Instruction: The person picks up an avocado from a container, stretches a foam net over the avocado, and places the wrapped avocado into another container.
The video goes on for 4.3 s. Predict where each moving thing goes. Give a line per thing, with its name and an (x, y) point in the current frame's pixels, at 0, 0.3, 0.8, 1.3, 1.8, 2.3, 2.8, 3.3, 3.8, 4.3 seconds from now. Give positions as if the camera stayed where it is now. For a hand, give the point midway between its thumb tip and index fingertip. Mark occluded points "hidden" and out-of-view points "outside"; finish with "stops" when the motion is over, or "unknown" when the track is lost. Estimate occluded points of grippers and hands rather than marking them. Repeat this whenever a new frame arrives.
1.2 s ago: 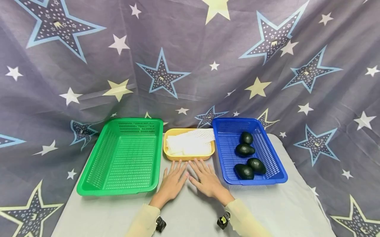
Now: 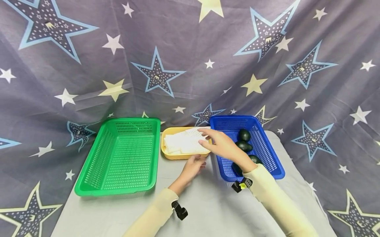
left hand: (198, 156) (206, 156) (211, 156) stops
right hand: (193, 135) (206, 124) (222, 122) (229, 132) (233, 139) (233, 142) (233, 145) (232, 149) stops

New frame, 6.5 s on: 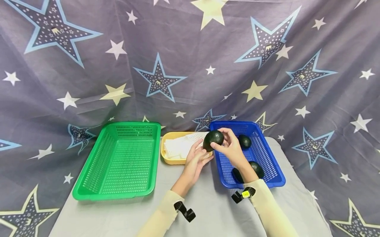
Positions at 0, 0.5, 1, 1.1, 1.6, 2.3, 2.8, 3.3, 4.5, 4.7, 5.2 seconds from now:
dark green avocado: (213, 140) (205, 143) (200, 152) (199, 155) (193, 166) (190, 171) (189, 173) stops
left hand: (200, 144) (194, 144) (188, 150) (187, 153) (183, 163) (180, 168) (180, 170) stops
right hand: (210, 137) (203, 142) (199, 152) (197, 154) (191, 164) (186, 169) (186, 171) (185, 172) (189, 145) (192, 137) (197, 137)

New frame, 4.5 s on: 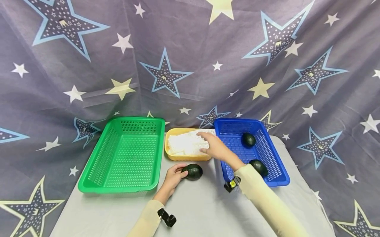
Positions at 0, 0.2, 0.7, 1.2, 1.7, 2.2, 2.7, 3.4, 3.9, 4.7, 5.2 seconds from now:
white foam net sleeve: (197, 136) (197, 136) (199, 136) (198, 137) (199, 138) (198, 131) (201, 128) (198, 152) (196, 159) (189, 153) (187, 165)
left hand: (183, 167) (183, 168) (182, 168) (183, 168) (183, 168) (183, 168) (181, 163) (180, 150) (181, 151) (170, 146) unknown
right hand: (194, 142) (197, 134) (201, 134) (202, 137) (201, 134) (199, 130) (201, 128) (198, 148) (195, 153) (197, 153) (191, 154)

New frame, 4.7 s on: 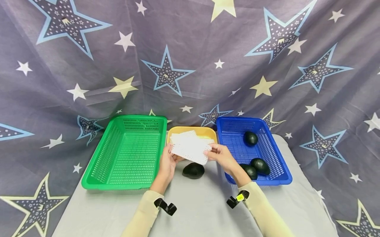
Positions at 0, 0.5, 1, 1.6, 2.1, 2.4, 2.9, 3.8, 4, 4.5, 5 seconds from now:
white foam net sleeve: (191, 151) (189, 163) (185, 167) (187, 161) (191, 158) (189, 157) (185, 161) (182, 166) (185, 166) (193, 165) (197, 163)
right hand: (199, 151) (193, 152) (191, 152) (191, 154) (190, 154) (189, 152) (188, 155) (186, 158) (190, 158) (197, 159) (200, 158)

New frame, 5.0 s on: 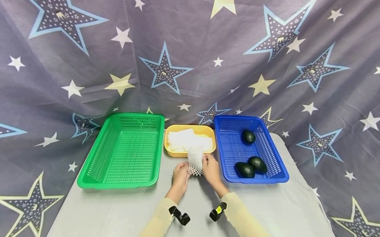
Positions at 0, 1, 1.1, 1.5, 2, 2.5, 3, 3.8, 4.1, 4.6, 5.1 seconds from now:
dark green avocado: (195, 170) (194, 169) (194, 169) (194, 170) (194, 170) (194, 170) (194, 171) (194, 170) (193, 167) (188, 160) (188, 162)
white foam net sleeve: (195, 161) (194, 163) (194, 163) (194, 165) (194, 166) (194, 167) (194, 168) (195, 167) (192, 165) (187, 158) (186, 161)
left hand: (183, 161) (178, 161) (179, 162) (180, 166) (179, 167) (180, 168) (180, 167) (183, 168) (183, 165) (181, 157) (180, 156)
right hand: (198, 156) (198, 159) (198, 160) (198, 162) (199, 166) (200, 168) (200, 167) (196, 167) (195, 164) (192, 160) (193, 159)

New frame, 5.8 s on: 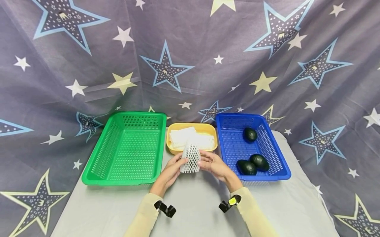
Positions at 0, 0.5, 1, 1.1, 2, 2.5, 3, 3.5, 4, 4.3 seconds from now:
dark green avocado: (191, 159) (192, 157) (191, 157) (190, 156) (190, 152) (178, 144) (156, 133) (145, 126) (143, 127) (148, 130)
white foam net sleeve: (191, 157) (192, 155) (191, 154) (190, 153) (190, 150) (178, 142) (156, 131) (145, 124) (143, 125) (148, 129)
left hand: (183, 155) (181, 155) (182, 155) (182, 155) (185, 153) (174, 146) (153, 135) (142, 128) (141, 128) (146, 132)
right hand: (193, 156) (194, 155) (194, 156) (194, 156) (192, 154) (183, 148) (163, 150) (158, 150) stops

